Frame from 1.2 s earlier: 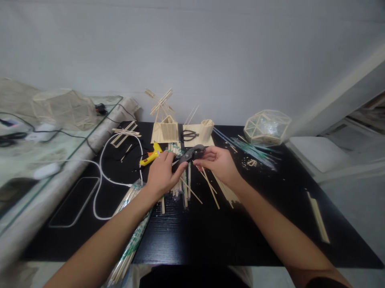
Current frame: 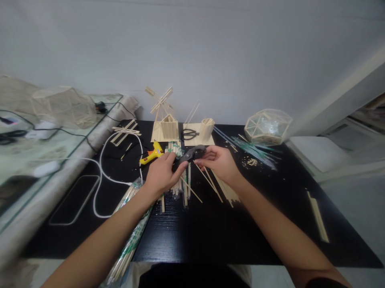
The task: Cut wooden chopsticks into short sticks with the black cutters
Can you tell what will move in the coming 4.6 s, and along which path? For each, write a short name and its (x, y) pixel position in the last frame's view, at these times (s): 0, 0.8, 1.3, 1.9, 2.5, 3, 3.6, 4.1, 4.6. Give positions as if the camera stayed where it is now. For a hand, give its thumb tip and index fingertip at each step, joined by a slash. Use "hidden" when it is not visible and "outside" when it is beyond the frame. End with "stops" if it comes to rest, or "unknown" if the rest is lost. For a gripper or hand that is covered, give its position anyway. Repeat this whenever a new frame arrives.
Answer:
black cutters: (190, 154) (190, 154) (184, 146) stops
wooden chopstick: (212, 181) (214, 180) (209, 179) (212, 177) (197, 178) (197, 178) (197, 178) (197, 179) (215, 187)
wooden chopstick: (205, 176) (205, 176) (205, 176) (205, 176) (205, 176) (205, 176) (205, 176) (196, 163) (217, 187)
left hand: (185, 162)/(177, 164) (185, 162)/(176, 165) (176, 152)/(178, 169) (179, 154)/(178, 169) stops
right hand: (193, 163)/(201, 158) (193, 163)/(201, 158) (195, 160)/(194, 151) (199, 159)/(203, 157) (208, 172)/(206, 170) (215, 179)/(211, 180) (273, 130)/(266, 125) (195, 172)/(197, 169) (214, 176)/(210, 179)

